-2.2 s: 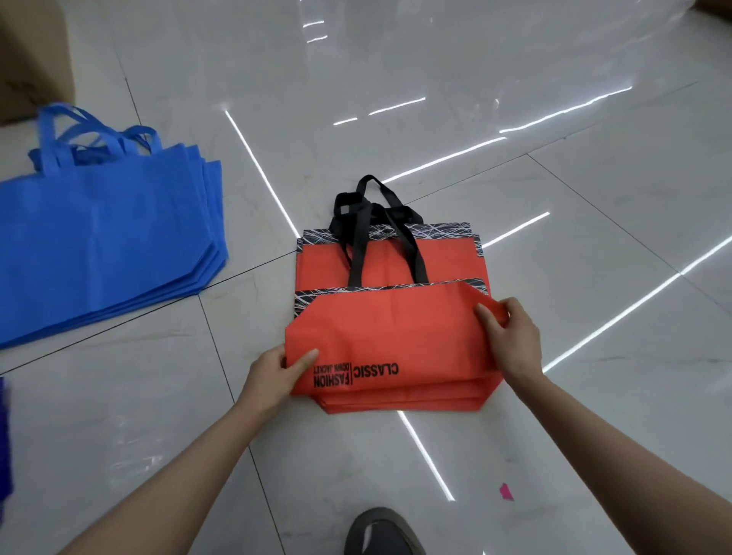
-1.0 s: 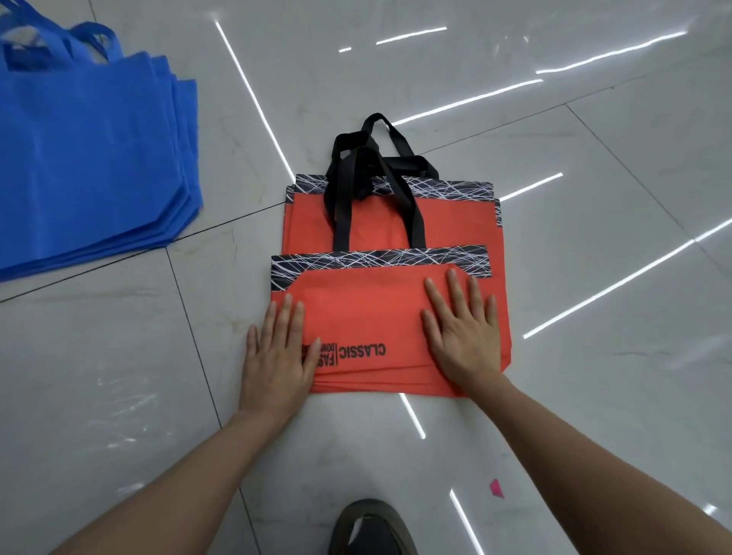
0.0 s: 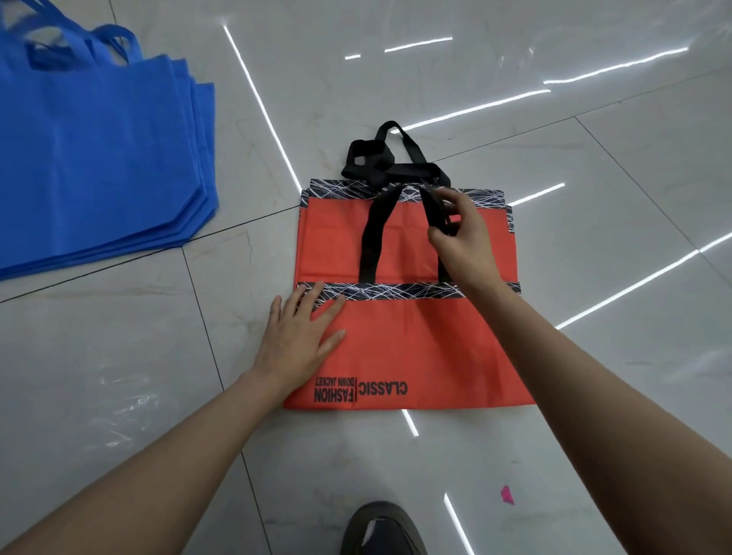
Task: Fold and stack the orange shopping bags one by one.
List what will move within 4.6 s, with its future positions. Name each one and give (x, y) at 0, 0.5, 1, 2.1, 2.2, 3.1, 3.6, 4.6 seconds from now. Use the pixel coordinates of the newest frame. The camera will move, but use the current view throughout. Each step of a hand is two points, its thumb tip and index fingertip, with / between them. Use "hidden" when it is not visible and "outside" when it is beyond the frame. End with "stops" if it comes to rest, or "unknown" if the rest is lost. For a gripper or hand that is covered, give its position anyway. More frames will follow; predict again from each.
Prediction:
orange shopping bag: (406, 346) (407, 325) (367, 343) (382, 279) (382, 264) (363, 262) (361, 271) (343, 284)
left hand: (345, 327)/(338, 297) (342, 328)/(326, 298) (349, 307)/(339, 275) (336, 318)/(333, 315) (337, 296)/(329, 303) (355, 285)/(346, 262) (329, 270)/(337, 247) (340, 305)/(322, 278)
right hand: (435, 231)/(431, 194) (447, 395)/(429, 346) (428, 342)/(401, 319) (415, 304)/(415, 313) (413, 286)/(427, 314) (363, 276)/(362, 243) (387, 248)/(399, 235) (352, 293)/(347, 264)

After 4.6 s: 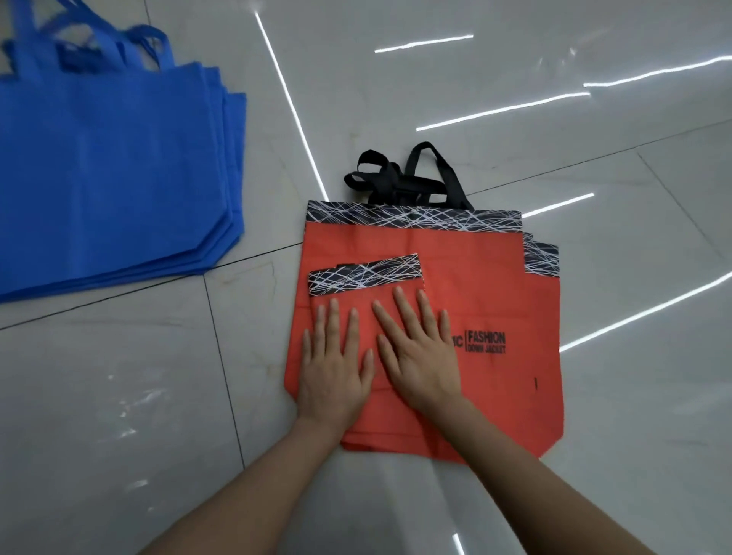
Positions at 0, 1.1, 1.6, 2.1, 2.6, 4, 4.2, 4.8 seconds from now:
orange shopping bag: (371, 326) (221, 365) outside outside outside outside stops
orange shopping bag: (457, 309) (457, 309) (457, 309) (457, 309) (457, 309) (404, 442) (387, 430) (388, 432)
left hand: (366, 351)/(348, 316) (134, 546)/(71, 491) outside outside outside (269, 468)/(288, 453) (260, 451)/(252, 446) (276, 425)/(250, 451)
right hand: (379, 338)/(376, 304) (239, 436)/(233, 404) outside outside outside/(74, 548) (476, 516)/(471, 480) (522, 448)/(513, 432) (497, 388)/(505, 389)

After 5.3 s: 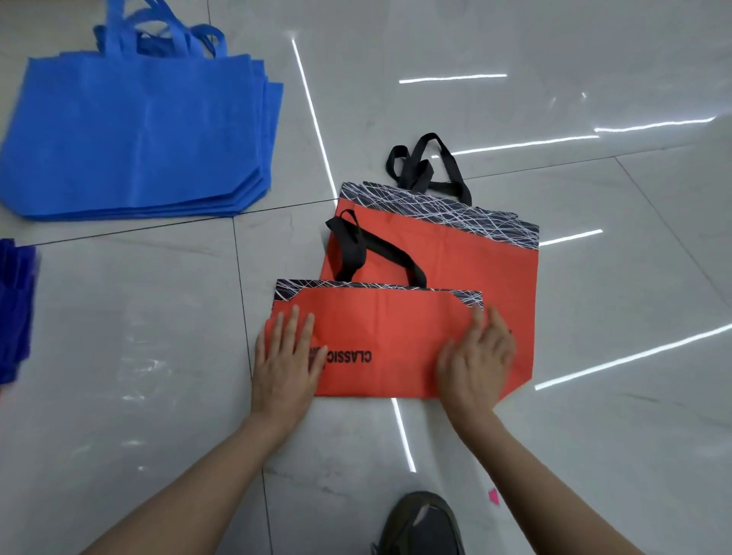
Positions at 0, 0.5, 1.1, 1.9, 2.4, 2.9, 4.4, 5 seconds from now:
orange shopping bag: (377, 341) (380, 340) (378, 342) (380, 340) (378, 342) (376, 341) (401, 299) (399, 282)
left hand: (324, 342)/(306, 320) (314, 345)/(303, 317) (395, 361)/(399, 330) (315, 343)/(312, 308) (328, 336)/(327, 311) (330, 335)/(326, 312) (325, 318)/(342, 269) (358, 286)/(326, 277)
right hand: (457, 339)/(479, 310) (360, 340)/(354, 313) (427, 334)/(431, 305) (422, 315)/(432, 300) (399, 251)/(392, 240) (403, 326)/(376, 309) (424, 342)/(418, 341) (436, 287)/(444, 300)

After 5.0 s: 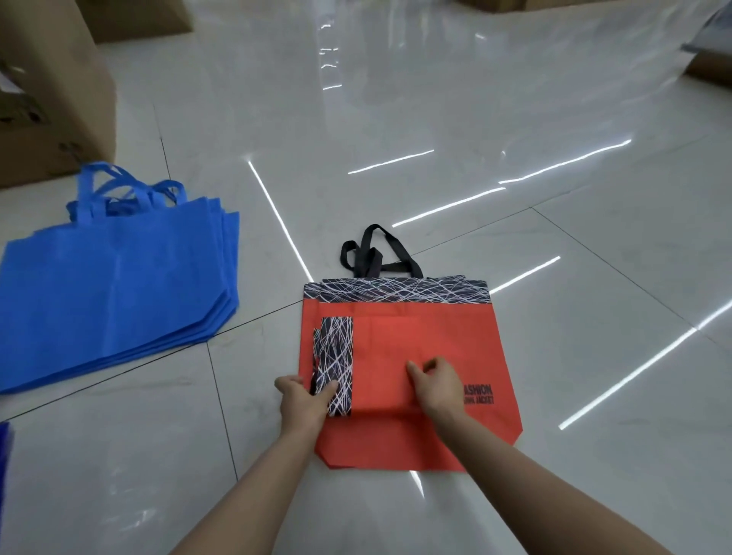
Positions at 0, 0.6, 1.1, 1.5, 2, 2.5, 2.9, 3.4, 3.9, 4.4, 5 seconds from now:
orange shopping bag: (372, 366) (361, 359) (360, 364) (358, 365) (359, 389) (301, 372) (153, 422) outside outside outside outside
left hand: (335, 380)/(303, 379) (335, 380)/(324, 360) (346, 351)/(340, 343) (344, 362)/(337, 345) (334, 386)/(313, 364) (255, 379)/(253, 403) (10, 486)/(55, 502) outside outside outside outside
right hand: (408, 361)/(420, 372) (353, 368)/(353, 345) (358, 357)/(352, 332) (373, 342)/(377, 326) (362, 336)/(388, 336) (346, 332)/(357, 359) (170, 393)/(195, 402) outside outside outside outside

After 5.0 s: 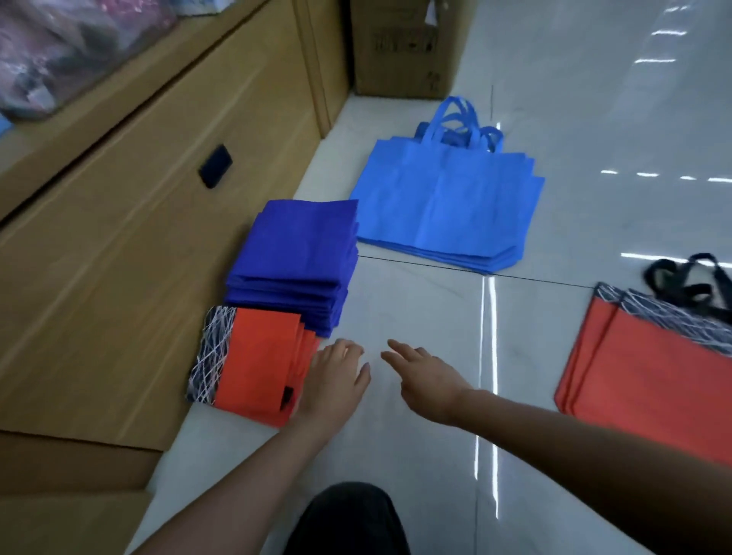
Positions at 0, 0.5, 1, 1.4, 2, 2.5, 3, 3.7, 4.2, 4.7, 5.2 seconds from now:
orange shopping bag: (663, 378) outside (688, 424) (705, 419) (714, 393) (697, 400) (666, 418) (663, 439) (678, 483) (662, 492) (677, 488)
left hand: (366, 364)/(361, 353) (522, 416)/(514, 379) (528, 444)/(534, 399) (550, 369)/(547, 371) (576, 355)/(545, 356) (554, 376)/(542, 357) (580, 394)/(572, 376) (580, 398)/(569, 392) (587, 436)/(578, 420) (593, 433)/(569, 409) (598, 435)/(578, 406)
right hand: (404, 378)/(381, 344) (628, 447)/(669, 428) (598, 460)/(576, 460) outside/(710, 489) outside outside (591, 411)/(590, 388) (659, 400)/(682, 412) (722, 367)/outside (686, 445)/(712, 470) (630, 476)/(630, 446)

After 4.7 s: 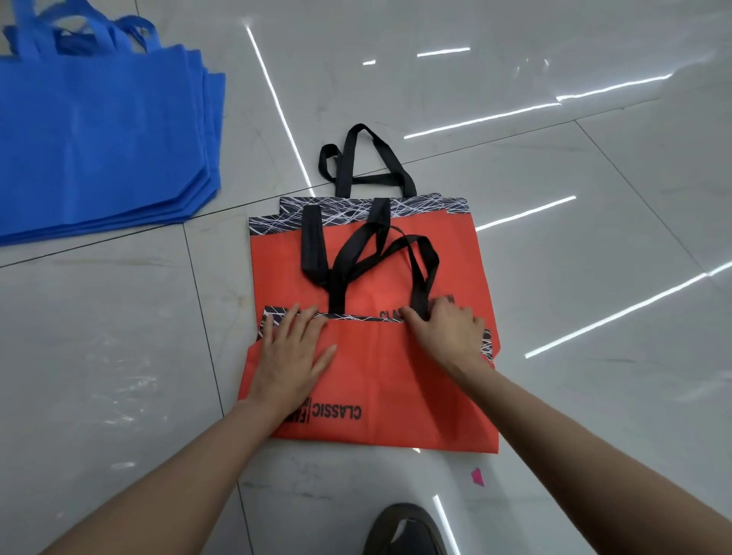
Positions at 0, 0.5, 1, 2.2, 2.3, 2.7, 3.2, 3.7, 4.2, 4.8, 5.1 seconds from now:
orange shopping bag: (372, 380) (379, 369) (383, 366) (388, 345) (390, 337) (389, 349) (392, 356) (409, 335) (414, 331) (419, 270) (412, 275)
left hand: (335, 342)/(319, 326) (341, 341)/(325, 319) (328, 380)/(327, 348) (336, 355)/(330, 336) (337, 356)/(330, 335) (326, 335)/(310, 356) (377, 312)/(360, 309) (388, 290)/(380, 292) (322, 323)/(389, 296) (386, 281)/(356, 298) (387, 291)/(348, 289)
right hand: (409, 305)/(434, 313) (374, 363)/(373, 332) (347, 376)/(340, 346) (413, 281)/(402, 236) (424, 337)/(399, 299) (434, 384)/(424, 355) (457, 370)/(436, 347) (454, 371)/(455, 321) (453, 353)/(439, 320) (462, 284)/(470, 319) (458, 289)/(469, 313)

